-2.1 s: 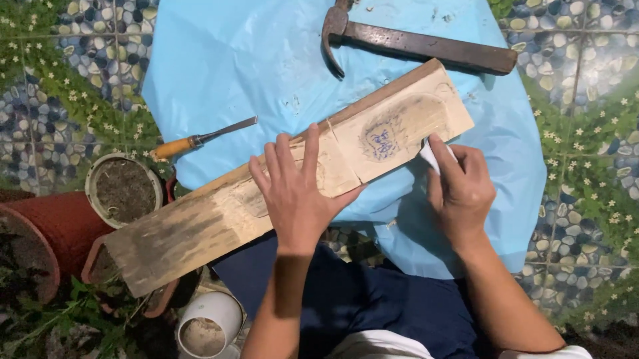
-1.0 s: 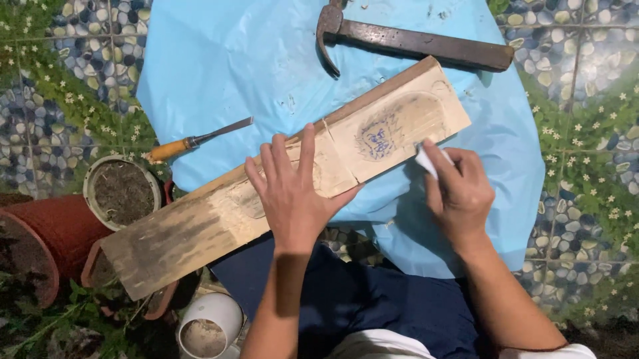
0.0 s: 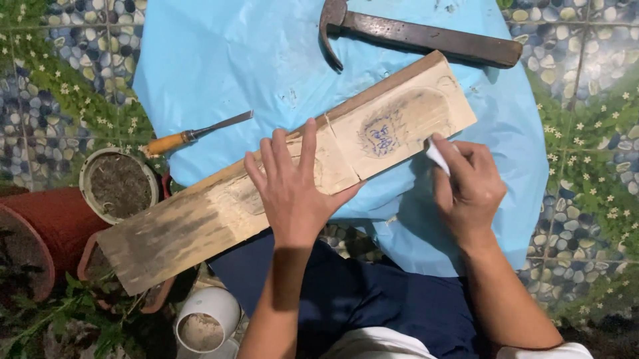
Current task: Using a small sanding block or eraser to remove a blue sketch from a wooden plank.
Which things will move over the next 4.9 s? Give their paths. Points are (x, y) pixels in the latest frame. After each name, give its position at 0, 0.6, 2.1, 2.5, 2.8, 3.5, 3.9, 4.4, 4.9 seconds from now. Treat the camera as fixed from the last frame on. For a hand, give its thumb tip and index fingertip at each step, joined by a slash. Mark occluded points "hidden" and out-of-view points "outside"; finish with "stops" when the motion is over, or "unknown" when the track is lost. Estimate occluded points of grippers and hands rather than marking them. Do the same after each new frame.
small folded white piece of sandpaper: (437, 156) (436, 158) (443, 143) (442, 142) (442, 142) (443, 152) (445, 147) (447, 147) (452, 148)
right hand: (446, 163)/(438, 138) (442, 160)/(428, 146) (438, 145)/(440, 154) (433, 139)/(445, 161) (432, 138)/(441, 158) (434, 149)/(442, 169) (434, 144)/(442, 164) (434, 144)/(443, 163) (442, 145)/(450, 167)

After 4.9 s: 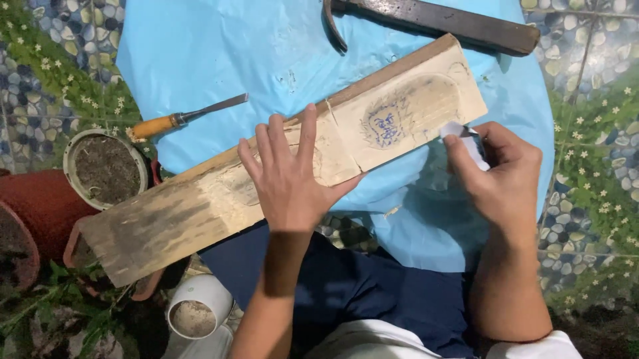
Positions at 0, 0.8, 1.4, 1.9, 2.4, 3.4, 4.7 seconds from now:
small folded white piece of sandpaper: (462, 139) (444, 150) (437, 149) (439, 148) (435, 147) stops
right hand: (451, 135)/(458, 159) (467, 153)/(448, 132) (435, 151)/(448, 130) (439, 153)/(452, 129) (435, 153)/(449, 129) (434, 153)/(453, 124) (432, 155)/(455, 124)

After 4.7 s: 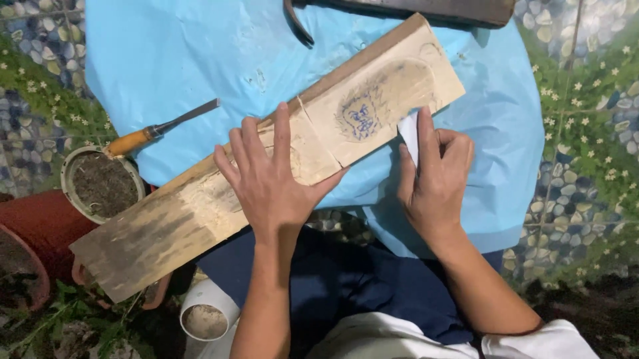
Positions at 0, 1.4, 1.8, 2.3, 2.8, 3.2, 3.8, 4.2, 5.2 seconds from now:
left hand: (347, 164)/(278, 104) (347, 165)/(279, 105) (347, 163)/(280, 103) (348, 162)/(282, 103) (352, 161)/(289, 102) (355, 160)/(292, 102) (353, 160)/(290, 102) (351, 160)/(289, 102) (349, 160)/(285, 102)
right hand: (409, 145)/(427, 112) (407, 146)/(427, 113) (410, 152)/(429, 115) (406, 153)/(426, 115) (403, 155)/(424, 113) (406, 159)/(424, 117) (407, 160)/(425, 113) (422, 153)/(421, 114) (446, 154)/(415, 117)

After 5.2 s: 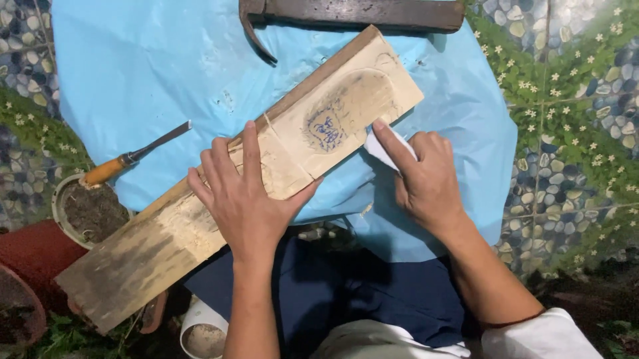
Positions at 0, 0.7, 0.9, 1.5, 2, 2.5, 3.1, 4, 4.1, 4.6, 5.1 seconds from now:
small folded white piece of sandpaper: (379, 148) (395, 132) (393, 134) (397, 132) (395, 132) (395, 134) (396, 132) (422, 128) (436, 110) (428, 97) (426, 97)
right hand: (416, 158)/(379, 125) (385, 142)/(380, 121) (370, 151)/(382, 122) (385, 136)/(382, 123) (383, 137)/(381, 121) (382, 141)/(380, 124) (383, 137)/(381, 121) (430, 129)/(415, 122) (444, 108)/(441, 107) (404, 97)/(420, 91) (403, 98)/(413, 92)

